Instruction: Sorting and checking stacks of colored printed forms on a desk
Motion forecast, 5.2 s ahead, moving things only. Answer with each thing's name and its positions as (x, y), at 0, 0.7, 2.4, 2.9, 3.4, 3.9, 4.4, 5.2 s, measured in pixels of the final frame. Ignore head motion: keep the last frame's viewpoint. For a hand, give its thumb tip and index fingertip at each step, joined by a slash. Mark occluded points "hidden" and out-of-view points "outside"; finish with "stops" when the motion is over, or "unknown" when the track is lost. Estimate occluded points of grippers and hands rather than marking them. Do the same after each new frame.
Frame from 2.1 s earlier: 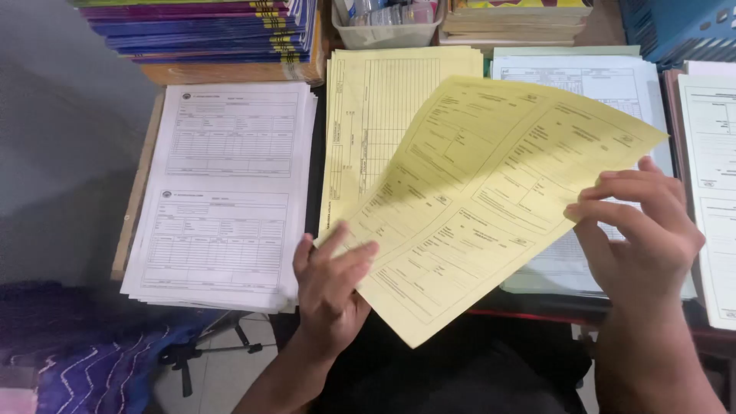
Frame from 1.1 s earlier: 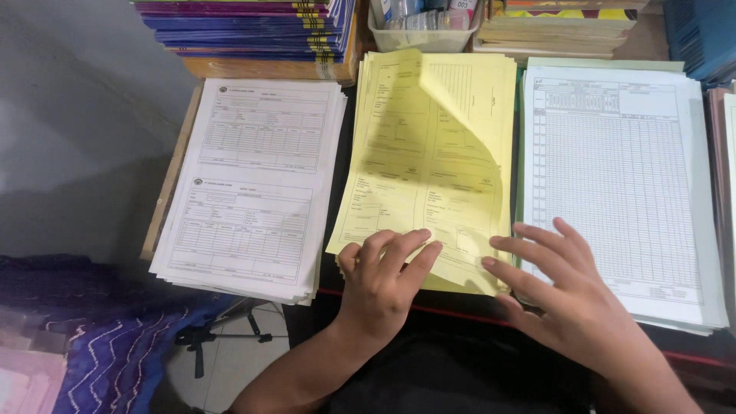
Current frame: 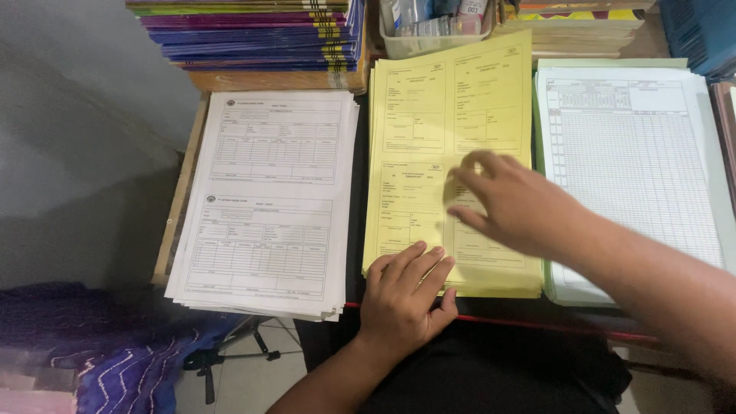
green four-panel form sheet: hidden hidden outside outside outside (678, 189) (568, 209) outside
left hand: (451, 285)/(452, 261) (448, 279)/(451, 262) (462, 286)/(459, 261) (460, 286)/(460, 262) (458, 287)/(459, 262) (447, 287)/(428, 271) (460, 339)/(472, 309) (515, 325)/(515, 299)
right hand: (445, 210)/(448, 170) (471, 242)/(462, 187) outside outside outside (668, 259)/(639, 267) (607, 239)/(603, 246) (638, 290)/(635, 255)

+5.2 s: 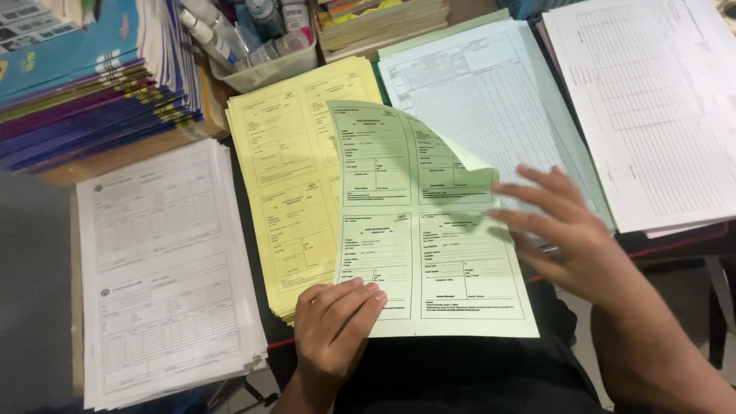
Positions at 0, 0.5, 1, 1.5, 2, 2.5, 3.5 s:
white ruled form sheet: (650, 109) (669, 97) (656, 90) (689, 65) (689, 60) (637, 82) (610, 44)
bunch of mixed colored forms: (655, 231) (628, 168) (623, 163) (648, 117) (645, 118) (622, 166) (582, 118)
right hand: (509, 243)/(489, 215) (625, 158)/(630, 139) (597, 153)/(632, 133) (634, 119)/(642, 113) (631, 121)/(637, 121) (599, 183)/(599, 133) (599, 174)/(588, 142)

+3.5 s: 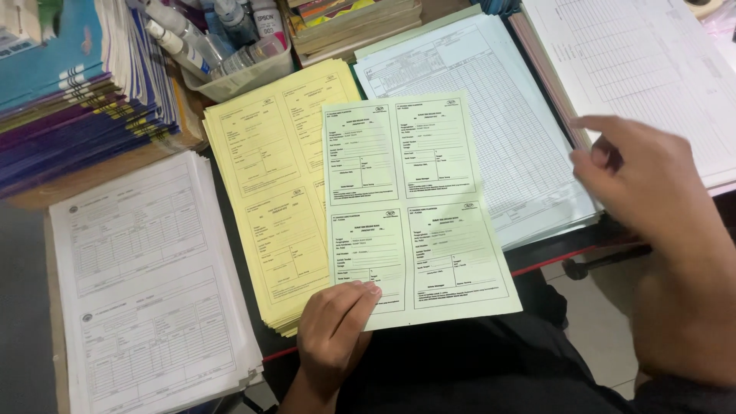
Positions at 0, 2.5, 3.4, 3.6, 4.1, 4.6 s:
green four-panel form sheet: (405, 205) hidden (673, 132) (659, 128) (657, 124) (652, 117)
stack of light blue grid forms: (500, 132) (507, 123) (493, 118) (492, 136) (497, 133) (492, 125)
left hand: (374, 330)/(376, 293) (502, 205)/(508, 202) (484, 243)/(514, 229) (513, 247)/(521, 243) (510, 243)/(555, 229) (514, 222)/(528, 216)

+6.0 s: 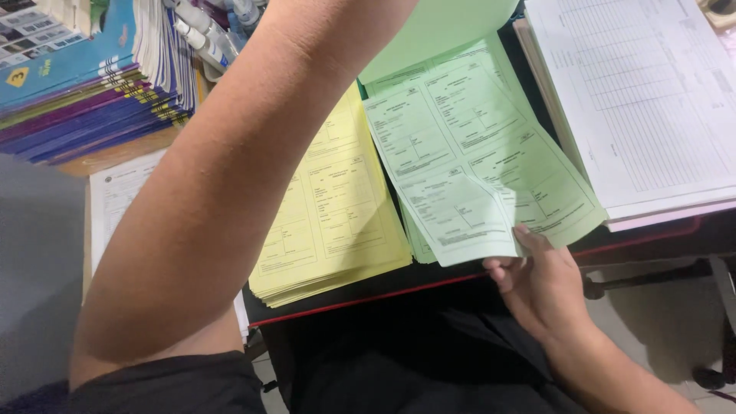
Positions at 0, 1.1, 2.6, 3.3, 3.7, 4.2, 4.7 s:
stack of light blue grid forms: hidden (512, 43) (469, 142) (452, 146) (444, 164) (448, 150) (433, 177)
right hand: (518, 228)/(510, 230) (515, 201)/(482, 224) (506, 242)/(516, 205) (493, 230)/(508, 193) (514, 227)/(532, 181) (493, 214)/(507, 179) (565, 253)/(588, 268)

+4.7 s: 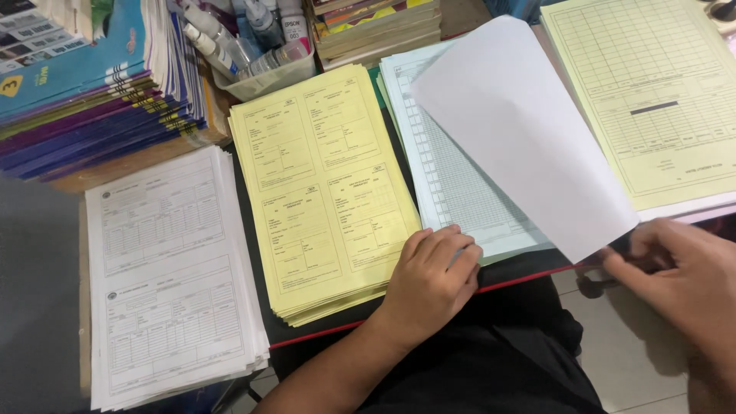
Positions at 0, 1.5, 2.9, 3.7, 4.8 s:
white ruled form sheet: (529, 138) (301, 229) (159, 285) (156, 274) (156, 274)
stack of light blue grid forms: (466, 184) (469, 150) stops
left hand: (472, 264)/(476, 256) (288, 335)/(287, 323) (143, 374)/(124, 360) (231, 332)/(231, 330) (430, 288)/(422, 277)
right hand: (599, 257)/(624, 270) (404, 300)/(407, 316) (467, 259)/(457, 234) (447, 245)/(415, 225) (455, 214)/(440, 205)

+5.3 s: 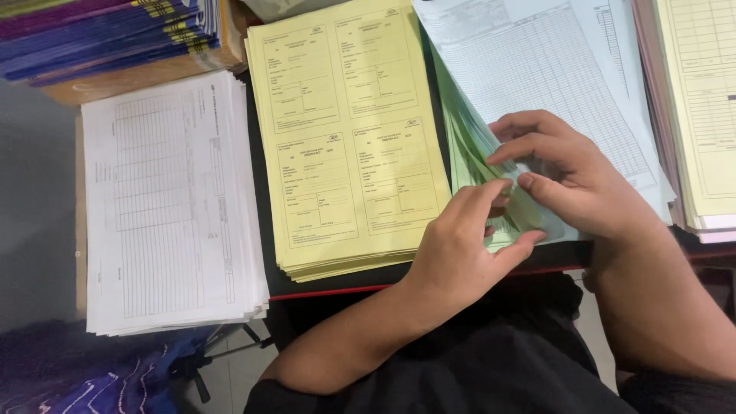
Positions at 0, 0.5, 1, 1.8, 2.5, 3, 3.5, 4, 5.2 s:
left hand: (539, 234)/(512, 185) (546, 232)/(515, 181) (543, 234)/(514, 177) (534, 231)/(517, 171) (539, 235)/(513, 176) (513, 227)/(511, 189) (514, 226)/(522, 195) (512, 228)/(518, 198) (533, 237)/(531, 206)
right hand: (517, 176)/(492, 162) (566, 277)/(542, 184) (554, 243)/(541, 197) (548, 210)/(554, 186) (552, 207)/(560, 181) (565, 212)/(542, 211) (542, 206)/(541, 204) (540, 198)/(539, 206) (566, 185)/(570, 194)

